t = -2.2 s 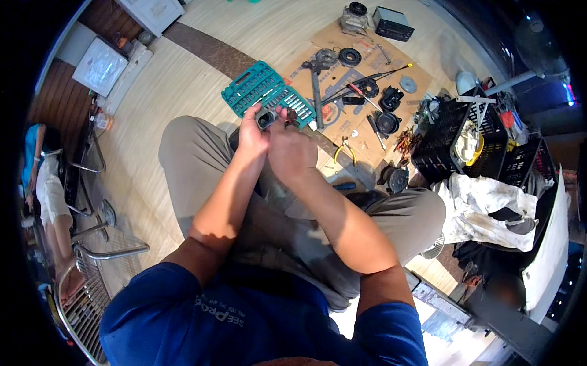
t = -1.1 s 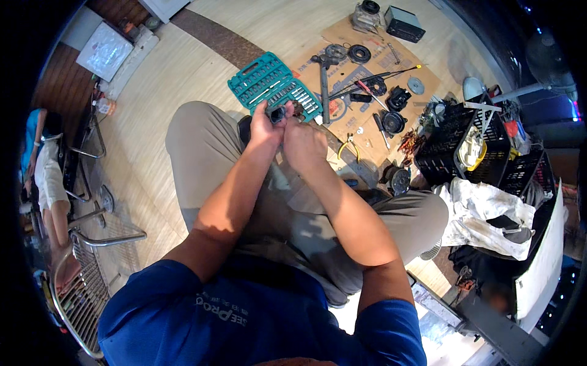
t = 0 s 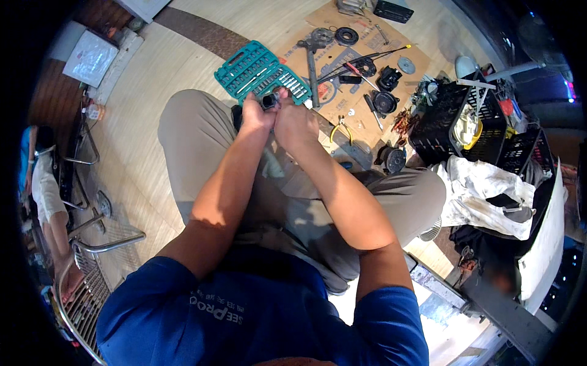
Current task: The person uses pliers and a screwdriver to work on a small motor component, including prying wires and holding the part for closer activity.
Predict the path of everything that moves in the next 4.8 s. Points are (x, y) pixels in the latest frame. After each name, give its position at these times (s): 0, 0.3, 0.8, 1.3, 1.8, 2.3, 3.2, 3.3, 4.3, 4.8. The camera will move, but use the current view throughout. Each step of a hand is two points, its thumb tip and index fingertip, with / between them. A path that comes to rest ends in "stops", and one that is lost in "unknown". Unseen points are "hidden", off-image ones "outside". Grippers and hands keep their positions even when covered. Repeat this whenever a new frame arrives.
small grey metal motor housing: (269, 102) (269, 99) (282, 108) (285, 89) (274, 92) stops
thin dark-handled screwdriver: hidden hidden (296, 113) (300, 114) (298, 118) (287, 117) (287, 118) (288, 118) (290, 114) (279, 112)
left hand: (253, 87)/(271, 77) (256, 83)/(271, 78) (274, 91)/(287, 90) (272, 76)/(290, 76) (264, 76)/(281, 70) (261, 75)/(276, 74) (256, 72)/(276, 70) (256, 71)/(277, 70) (260, 71)/(279, 71) (266, 73)/(276, 73)
right hand: (281, 106)/(287, 108) (279, 106)/(286, 102) (293, 114)/(296, 116) (297, 118)/(300, 116) (292, 124)/(295, 114) (285, 122)/(287, 119) (284, 121)/(287, 116) (285, 121)/(287, 115) (292, 120)/(291, 114) (280, 118)/(280, 111)

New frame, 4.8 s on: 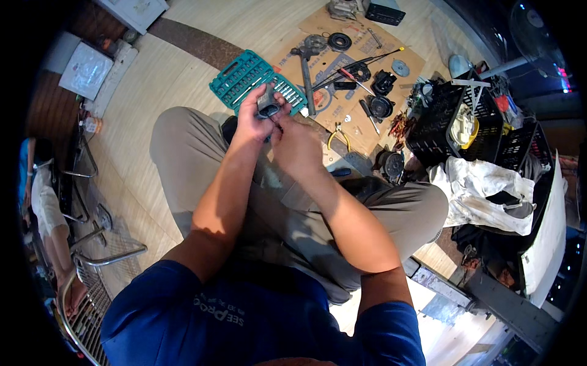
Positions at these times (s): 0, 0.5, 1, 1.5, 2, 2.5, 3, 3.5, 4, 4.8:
small grey metal motor housing: (268, 103) (260, 99) (257, 100) (255, 95) (253, 94) (257, 99) (258, 97) (261, 96) (263, 91) (257, 93)
thin dark-handled screwdriver: (276, 124) (267, 115) (263, 113) (262, 110) (261, 111) (274, 113) (270, 111) (272, 109) (274, 106) hidden
left hand: (261, 83)/(272, 84) (251, 81)/(266, 83) (247, 78)/(258, 83) (246, 79)/(256, 83) (243, 80)/(253, 84) (241, 79)/(261, 80) (242, 77)/(264, 79) (252, 77)/(264, 82) (252, 73)/(264, 78) (248, 75)/(257, 80)
right hand: (278, 129)/(277, 122) (271, 120)/(273, 124) (264, 114)/(268, 121) (266, 113)/(265, 114) (264, 115)/(264, 117) (275, 117)/(279, 121) (273, 115)/(278, 118) (270, 112)/(270, 115) (266, 107)/(268, 118) (264, 110)/(267, 116)

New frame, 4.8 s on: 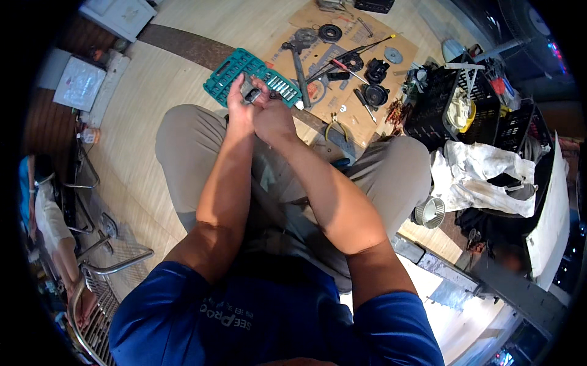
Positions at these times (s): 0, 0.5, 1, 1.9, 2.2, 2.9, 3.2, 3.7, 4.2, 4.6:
small grey metal motor housing: (249, 91) (256, 94) (222, 89) (167, 65) (164, 68) (161, 69) stops
thin dark-handled screwdriver: hidden hidden (273, 118) (300, 113) stops
left hand: (239, 73)/(248, 78) (241, 78)/(254, 83) (208, 77)/(230, 74) (152, 66)/(170, 53) (150, 70)/(166, 55) (153, 64)/(167, 52) (152, 62)/(165, 52) (150, 60)/(165, 49) (151, 58)/(160, 47) (145, 59)/(162, 47)
right hand: (257, 106)/(260, 112) (259, 102)/(262, 105) (267, 115)/(271, 120) (301, 121)/(305, 127) (297, 119)/(302, 124) (299, 122)/(303, 124) (299, 122)/(303, 124) stops

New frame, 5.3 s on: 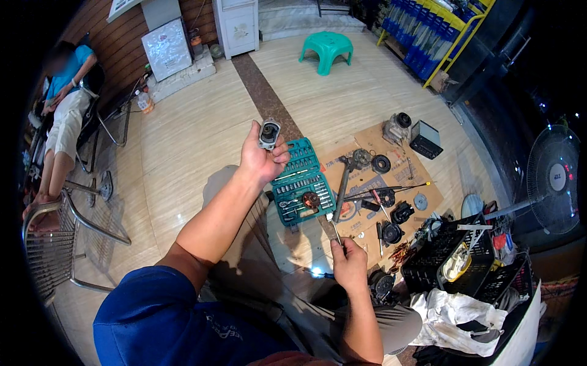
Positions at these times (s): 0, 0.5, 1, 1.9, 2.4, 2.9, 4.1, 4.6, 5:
small grey metal motor housing: (269, 135) (271, 134) (274, 132) (276, 133) (278, 137) (278, 140) (283, 145) stops
left hand: (254, 121)/(279, 126) (255, 121)/(278, 128) (255, 123)/(276, 131) (257, 124)/(278, 131) (262, 123)/(284, 132) (267, 122)/(291, 130) stops

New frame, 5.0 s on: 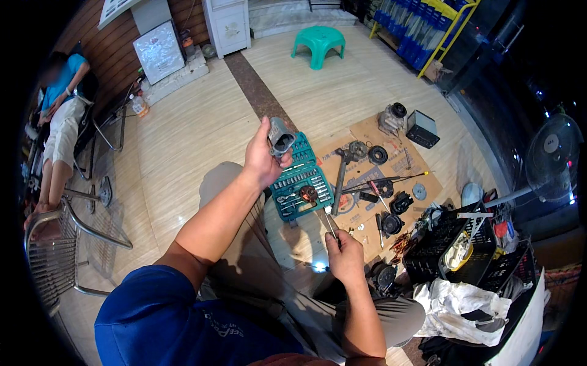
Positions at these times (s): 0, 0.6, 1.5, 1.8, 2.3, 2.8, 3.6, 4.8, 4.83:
small grey metal motor housing: (281, 137) (277, 137) (274, 134) (271, 132) (272, 132) (273, 130) (263, 122) stops
right hand: (329, 236)/(332, 239) (328, 237)/(331, 239) (326, 238)/(329, 239) (325, 239)/(328, 239) (325, 239)/(328, 241) (326, 240)/(328, 241) (485, 341)/(473, 354) (477, 341)/(464, 354) (479, 338)/(466, 349)

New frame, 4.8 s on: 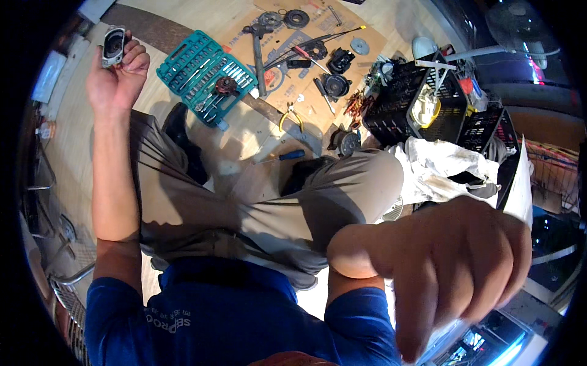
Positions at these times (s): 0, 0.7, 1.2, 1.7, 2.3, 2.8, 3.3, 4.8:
small grey metal motor housing: (113, 47) (132, 41) (158, 40) (195, 59) (244, 91) (261, 88) (255, 91) (328, 94)
thin dark-handled screwdriver: hidden (482, 135) (478, 125) (378, 107) (274, 106) (288, 103) (285, 104) hidden
left hand: (106, 43)/(135, 30) (116, 38)/(144, 29) (138, 30)/(161, 34) (192, 40)/(197, 43) (247, 81)/(246, 73) (250, 85)/(249, 70) (253, 91)/(253, 74) (221, 96)/(221, 71)
right hand: (525, 276)/(506, 296) (484, 147)/(473, 152) (479, 139)/(477, 126) (400, 102)/(403, 94) (258, 107)/(254, 112) (269, 100)/(265, 110) (268, 103)/(263, 110) (334, 92)/(329, 93)

